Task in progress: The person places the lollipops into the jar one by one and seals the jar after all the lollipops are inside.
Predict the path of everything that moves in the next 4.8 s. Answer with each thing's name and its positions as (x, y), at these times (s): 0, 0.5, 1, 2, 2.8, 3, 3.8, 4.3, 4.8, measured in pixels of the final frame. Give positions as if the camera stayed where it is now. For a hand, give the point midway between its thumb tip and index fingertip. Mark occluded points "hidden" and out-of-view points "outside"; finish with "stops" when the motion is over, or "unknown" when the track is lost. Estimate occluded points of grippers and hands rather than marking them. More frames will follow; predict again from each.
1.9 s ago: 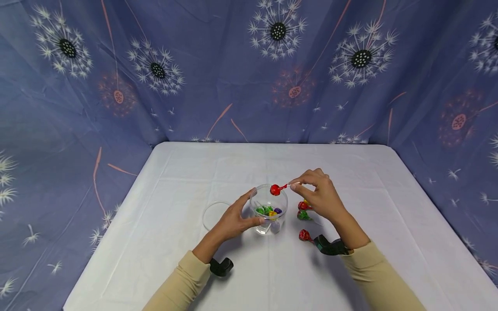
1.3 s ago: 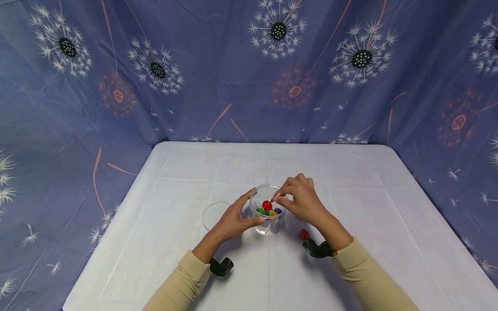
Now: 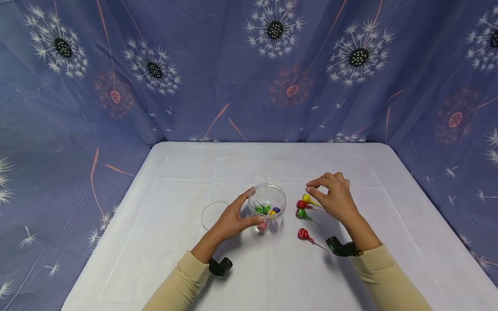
red lollipop: (303, 234) (303, 234) (303, 234) (305, 221) (276, 194) (270, 197) (264, 210) stops
right hand: (311, 191) (322, 234) (319, 242) (324, 224) (287, 188) (278, 191) (273, 197) (305, 193) (316, 211)

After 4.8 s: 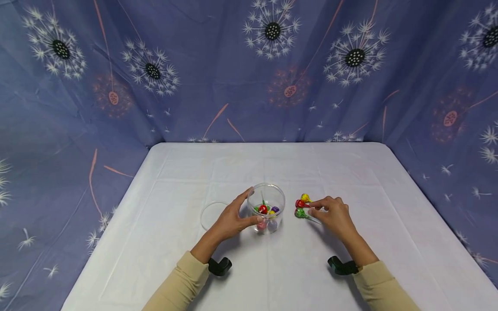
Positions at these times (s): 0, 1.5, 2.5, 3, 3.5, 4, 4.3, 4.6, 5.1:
green lollipop: (300, 213) (302, 213) (275, 190) (267, 197) (268, 205) stops
right hand: (314, 210) (321, 215) (289, 184) (275, 190) (272, 196) (284, 187) (302, 183) (316, 193) (317, 207)

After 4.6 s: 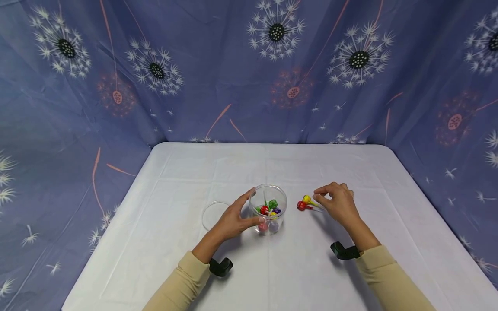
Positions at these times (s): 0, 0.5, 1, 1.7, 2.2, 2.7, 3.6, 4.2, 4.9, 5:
red lollipop: (302, 206) (302, 206) (302, 206) (302, 205) (296, 190) (278, 191) (265, 202) stops
right hand: (319, 195) (319, 208) (320, 210) (322, 207) (315, 187) (292, 183) (270, 193) (294, 187) (323, 195) (323, 198)

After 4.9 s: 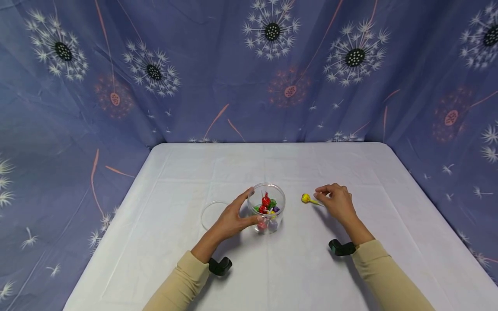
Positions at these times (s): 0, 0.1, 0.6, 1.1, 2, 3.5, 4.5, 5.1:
yellow lollipop: (306, 199) (306, 199) (306, 199) (307, 198) (279, 182) (271, 213) stops
right hand: (321, 194) (322, 196) (323, 204) (325, 203) (296, 176) (274, 190) (278, 205) (276, 204)

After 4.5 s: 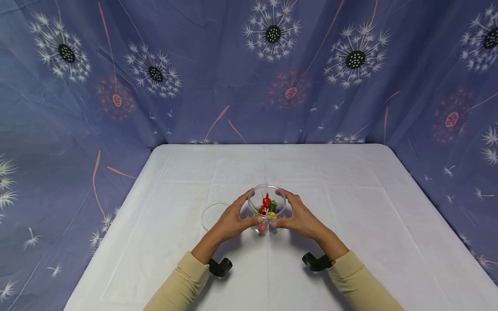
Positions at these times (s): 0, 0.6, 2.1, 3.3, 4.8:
clear round jar lid: (216, 217) (216, 217) (219, 216) (231, 207) (257, 190)

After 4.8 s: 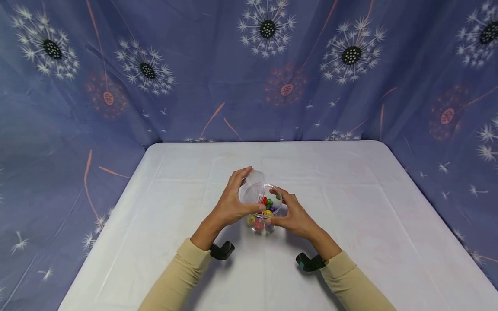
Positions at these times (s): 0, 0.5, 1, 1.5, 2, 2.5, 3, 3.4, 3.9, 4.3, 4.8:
clear round jar lid: (252, 189) (265, 196) stops
left hand: (263, 188) (272, 193) (275, 199) (267, 198) (264, 199) (266, 200) (266, 201) (266, 200) (259, 197) (263, 203) (262, 201)

